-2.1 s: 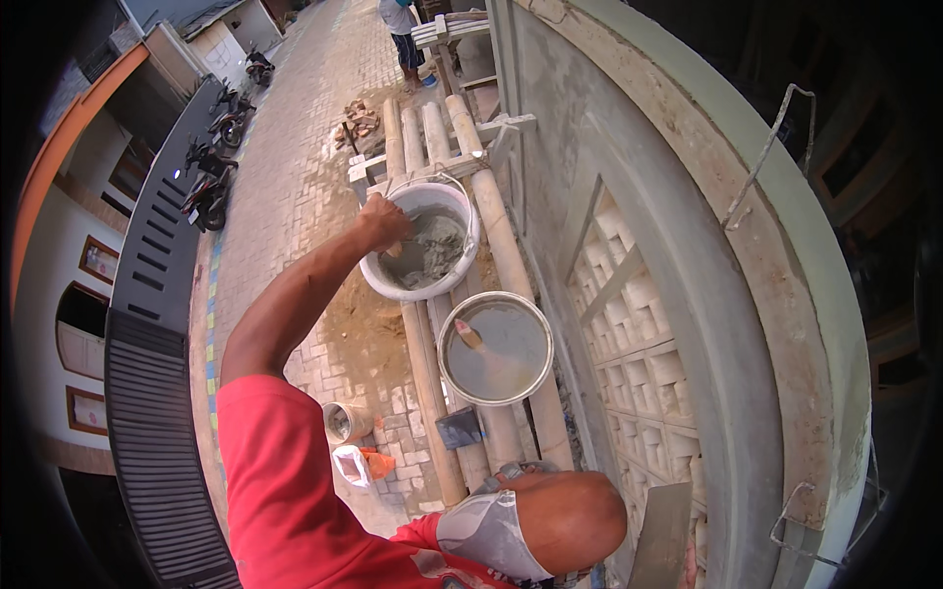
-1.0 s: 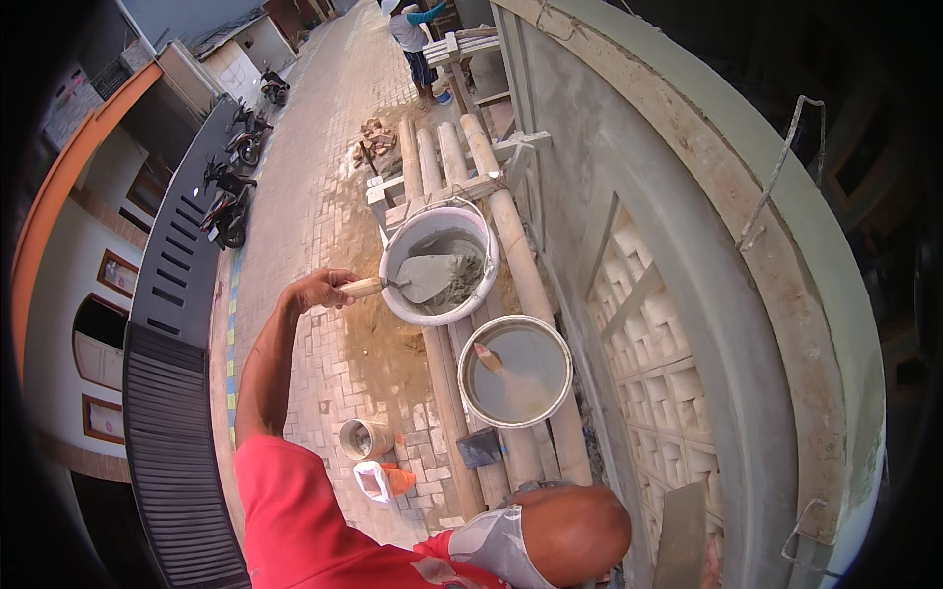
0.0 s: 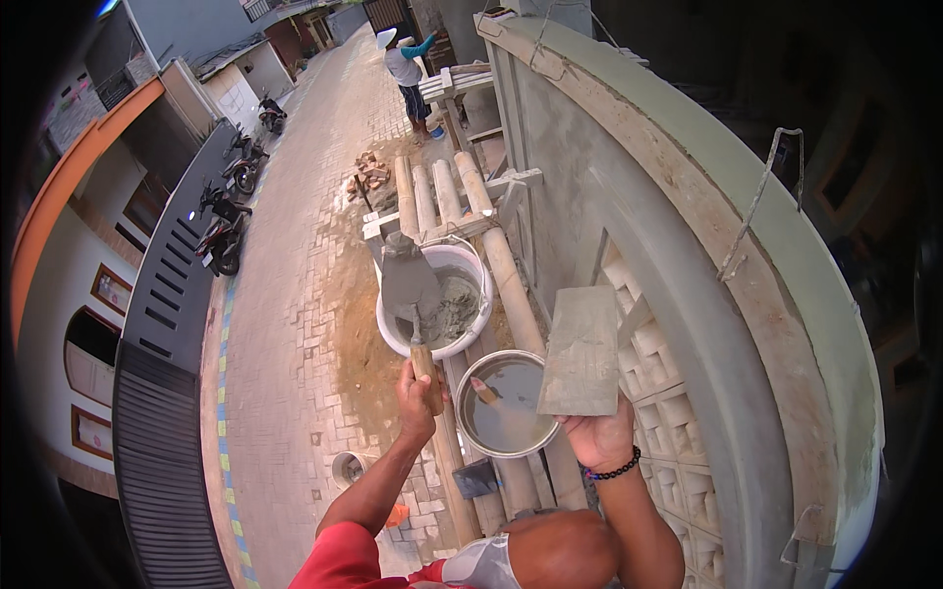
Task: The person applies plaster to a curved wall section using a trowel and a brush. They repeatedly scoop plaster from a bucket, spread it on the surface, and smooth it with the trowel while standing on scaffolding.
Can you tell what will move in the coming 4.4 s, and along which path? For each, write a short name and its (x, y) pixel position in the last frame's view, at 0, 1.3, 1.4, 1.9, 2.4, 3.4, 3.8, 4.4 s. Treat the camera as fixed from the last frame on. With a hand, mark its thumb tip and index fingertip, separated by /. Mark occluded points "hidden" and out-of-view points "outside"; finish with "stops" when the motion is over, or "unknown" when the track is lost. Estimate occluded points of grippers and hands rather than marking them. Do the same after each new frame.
pointed metal trowel with wooden handle: (413, 306) (492, 294) (437, 303) (415, 325) (414, 319) stops
rectangular plastering float: (582, 352) (666, 357) (667, 367) (661, 398) (673, 419) (681, 452) (798, 493) (845, 454)
left hand: (430, 377)/(431, 359) (475, 367)/(464, 334) (438, 353)/(423, 320) (399, 332)/(383, 322) (379, 305)/(383, 291) (464, 297)/(475, 279) (640, 512)/(659, 494) outside
right hand: (606, 377)/(582, 366) (673, 384)/(657, 380) (676, 395)/(660, 390) (677, 415)/(662, 399) (697, 441)/(679, 412) (710, 487)/(686, 450) (791, 553)/(794, 508) (846, 479)/(848, 469)

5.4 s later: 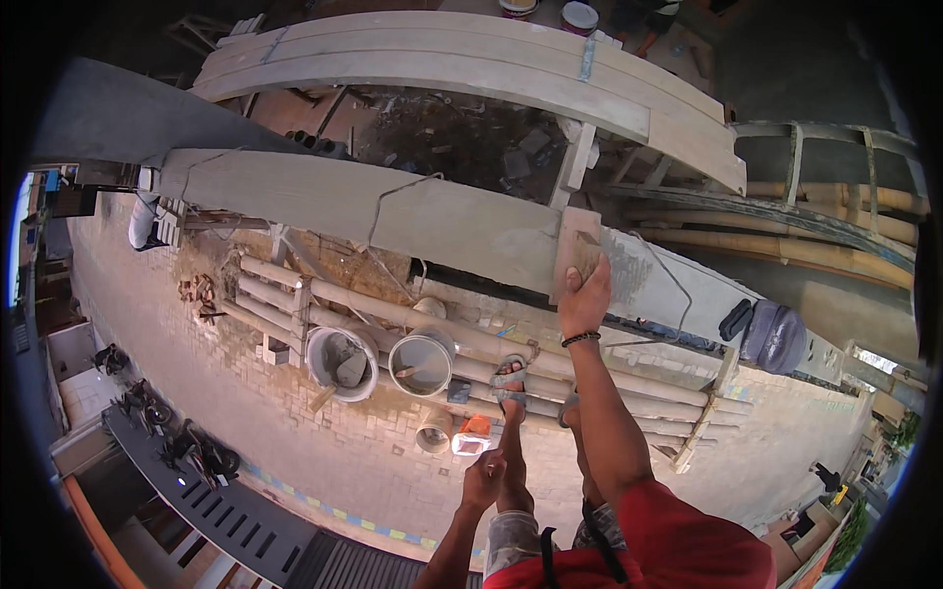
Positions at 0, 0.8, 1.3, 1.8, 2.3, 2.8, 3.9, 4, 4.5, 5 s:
rectangular plastering float: (578, 256) (578, 245) (559, 254) (470, 252) (553, 258) (604, 260) (574, 247) (571, 226) (604, 212) (502, 279)
left hand: (502, 461)/(498, 450) (495, 457)/(491, 446) (482, 462)/(478, 451) (483, 465)/(480, 455) (482, 469)/(479, 460) stops
right hand: (577, 272)/(606, 255) (571, 261)/(593, 251) (555, 269)/(583, 253) (479, 268)/(503, 242) (547, 274)/(573, 256) (594, 275)/(620, 262) (575, 249)/(590, 218) (566, 227)/(582, 200) (613, 223)/(630, 192) (530, 301)/(528, 264)

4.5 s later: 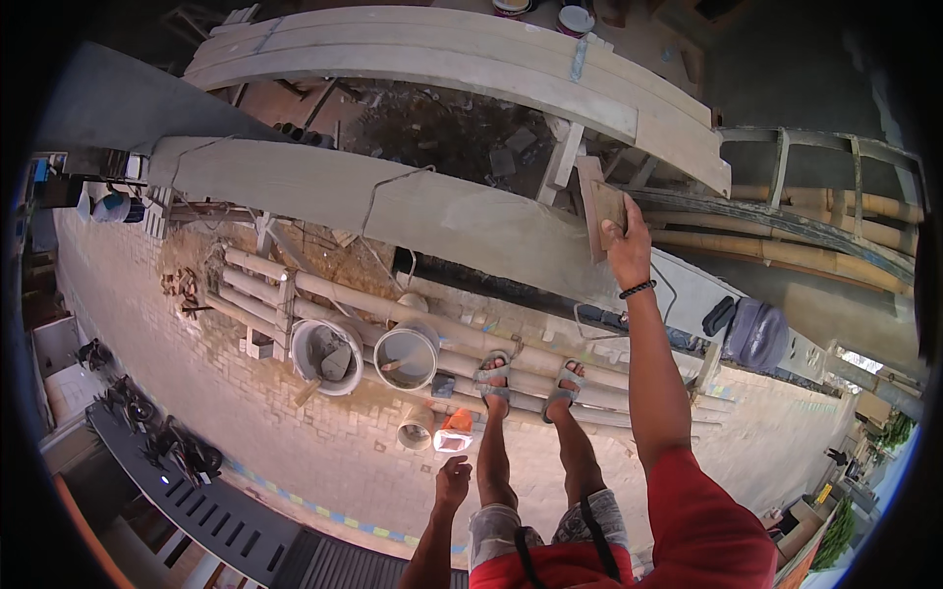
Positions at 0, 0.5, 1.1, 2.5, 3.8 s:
rectangular plastering float: (598, 209) (497, 272) (531, 264) (500, 228) (474, 207)
right hand: (606, 220)/(624, 191) (523, 293)/(522, 257) (531, 289)/(550, 262) (496, 244)/(524, 225) (504, 186)/(470, 181)

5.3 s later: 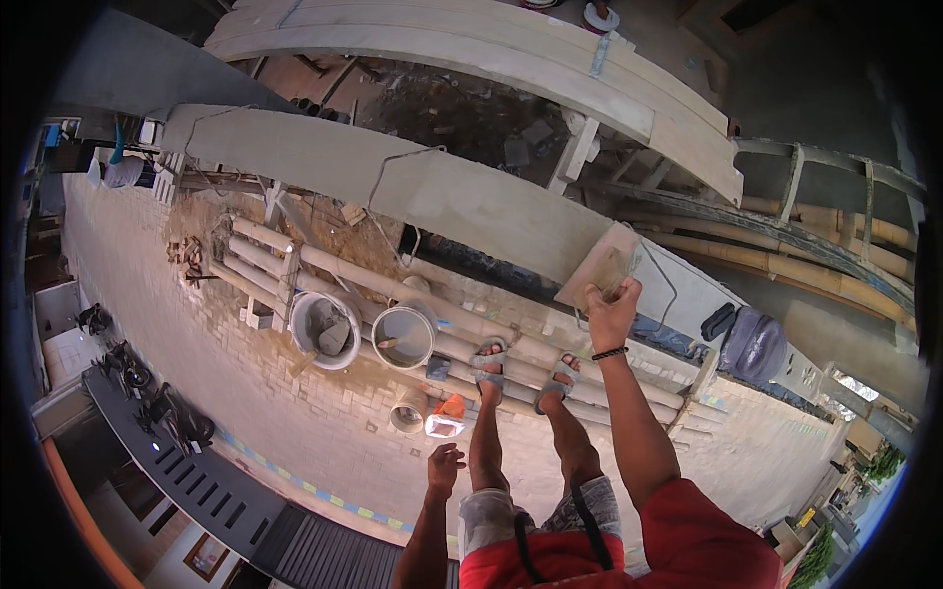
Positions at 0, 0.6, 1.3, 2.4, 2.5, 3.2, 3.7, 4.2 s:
rectangular plastering float: (600, 268) (572, 270) (567, 289) (532, 220) (479, 218) (585, 249) (585, 137) (591, 223)
left hand: (456, 448)/(456, 444) (472, 387)/(476, 381) (447, 427)/(450, 422) (438, 432)/(439, 427) (439, 428)/(440, 424) (441, 435)/(443, 430) (435, 437)/(436, 431) (447, 435)/(448, 430)
right hand: (591, 288)/(618, 279) (556, 291)/(587, 279) (555, 300)/(582, 301) (524, 233)/(551, 224) (483, 230)/(508, 213) (584, 252)/(610, 242) (590, 147)/(610, 140) (604, 238)/(614, 210)

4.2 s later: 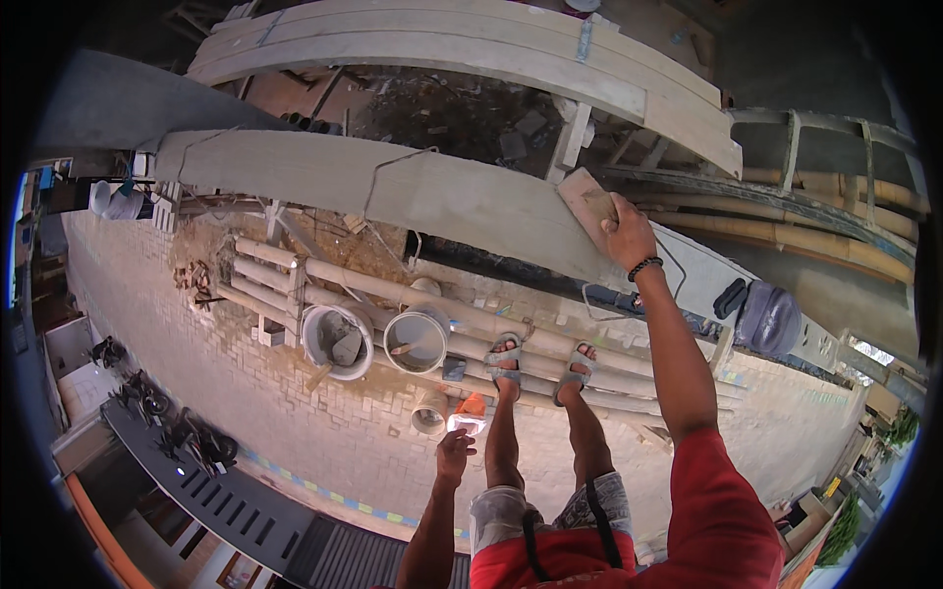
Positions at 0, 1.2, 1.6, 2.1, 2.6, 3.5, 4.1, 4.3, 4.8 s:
rectangular plastering float: (592, 211) (591, 249) (469, 243) (511, 222) (613, 252) (605, 261) (602, 263) (510, 244) (493, 241)
right hand: (606, 224)/(614, 196) (584, 260)/(604, 246) (493, 252)/(512, 227) (510, 234)/(535, 221) (606, 262)/(627, 250) (608, 272)/(629, 258) (595, 273)/(617, 262) (531, 257)/(553, 236) (505, 256)/(524, 230)

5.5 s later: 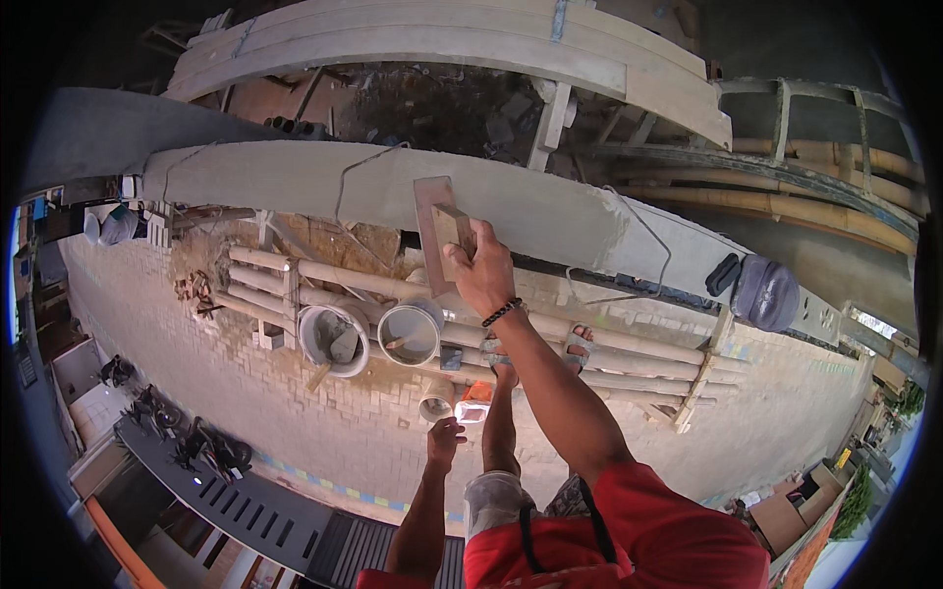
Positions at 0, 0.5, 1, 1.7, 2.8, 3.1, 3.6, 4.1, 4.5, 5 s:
rectangular plastering float: (442, 234) (497, 209) (511, 184) (474, 144) (425, 213) (489, 242) (417, 185) (598, 224) (591, 216) (435, 198)
left hand: (456, 425)/(457, 419) (459, 434)/(461, 428) (463, 435)/(466, 430) (461, 438)/(464, 433) (470, 437)/(472, 433) (469, 435)/(473, 428) (463, 437)/(464, 431) stops
right hand: (455, 246)/(476, 223) (497, 219)/(526, 209) (510, 183)/(523, 169) (469, 130)/(483, 117) (445, 228)/(440, 195) (498, 260)/(507, 221) (404, 191)/(419, 159) (595, 228)/(610, 198) (595, 225)/(607, 195) (447, 205)/(452, 169)

